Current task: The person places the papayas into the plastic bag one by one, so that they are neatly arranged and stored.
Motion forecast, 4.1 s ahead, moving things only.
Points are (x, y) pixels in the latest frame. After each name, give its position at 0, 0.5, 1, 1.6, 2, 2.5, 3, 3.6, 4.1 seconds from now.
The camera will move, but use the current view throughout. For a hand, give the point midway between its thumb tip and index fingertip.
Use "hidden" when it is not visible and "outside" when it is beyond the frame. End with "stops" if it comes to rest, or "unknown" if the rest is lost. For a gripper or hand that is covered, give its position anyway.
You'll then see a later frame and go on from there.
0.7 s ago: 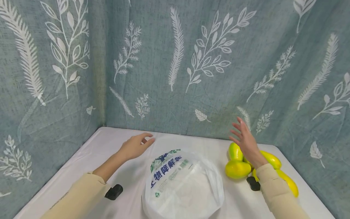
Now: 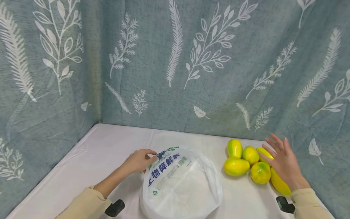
yellow-green papaya: (279, 183) (279, 183) (279, 183) (282, 181) (282, 180) (288, 171) (270, 155) (238, 146) (216, 147)
right hand: (266, 135) (290, 151) (291, 160) (278, 174) (277, 175) (282, 168) (267, 150) (233, 141) (211, 141)

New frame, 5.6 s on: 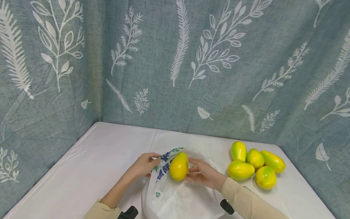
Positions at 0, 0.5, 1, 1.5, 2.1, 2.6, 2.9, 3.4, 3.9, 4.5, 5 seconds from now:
yellow-green papaya: (266, 177) (266, 177) (266, 177) (266, 177) (266, 177) (266, 177) (266, 177) (266, 177) (266, 180) (273, 182) (265, 174)
right hand: (182, 158) (180, 160) (193, 153) (225, 147) (271, 150) (282, 173) (275, 173) (267, 170) (263, 169) (268, 171) (264, 161)

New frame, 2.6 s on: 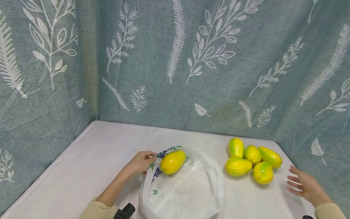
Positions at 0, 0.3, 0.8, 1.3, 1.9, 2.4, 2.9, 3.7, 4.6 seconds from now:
yellow-green papaya: (263, 173) (263, 173) (263, 173) (263, 174) (270, 175) (263, 166) (247, 158) (210, 163) (175, 189)
right hand: (278, 167) (271, 168) (264, 165) (260, 164) (264, 166) (261, 156) (245, 148) (207, 151) (168, 174)

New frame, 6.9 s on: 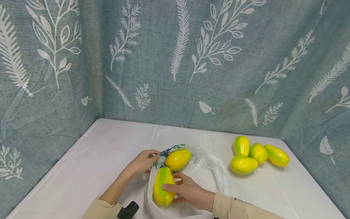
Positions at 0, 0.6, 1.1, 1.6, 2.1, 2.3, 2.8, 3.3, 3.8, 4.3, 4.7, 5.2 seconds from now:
yellow-green papaya: (243, 164) (243, 164) (243, 164) (243, 164) (243, 164) (243, 164) (243, 164) (247, 165) (247, 165) (247, 167) (247, 162) (232, 166)
right hand: (162, 178) (186, 162) (211, 152) (246, 150) (254, 157) (252, 158) (248, 157) (247, 158) (244, 156) (244, 158) (244, 154) (229, 153)

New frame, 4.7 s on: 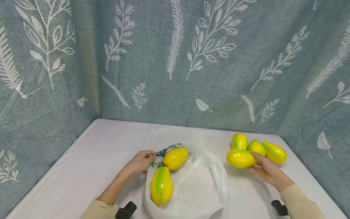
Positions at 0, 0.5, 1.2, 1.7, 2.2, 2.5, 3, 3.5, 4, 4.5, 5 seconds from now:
yellow-green papaya: (241, 158) (227, 161) (198, 185) (185, 197) (187, 200) (188, 202) (189, 205) (187, 206) stops
right hand: (241, 151) (226, 150) (196, 166) (182, 177) (185, 182) (186, 186) (182, 185) (180, 195) (180, 194) (180, 192) (194, 172)

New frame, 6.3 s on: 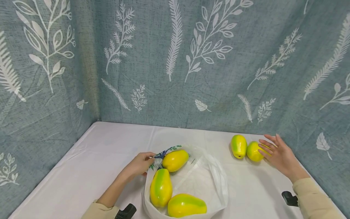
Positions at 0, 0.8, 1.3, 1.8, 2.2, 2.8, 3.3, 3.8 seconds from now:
right hand: (259, 135) (284, 141) (290, 144) (287, 147) (279, 146) (273, 146) (275, 149) (276, 145)

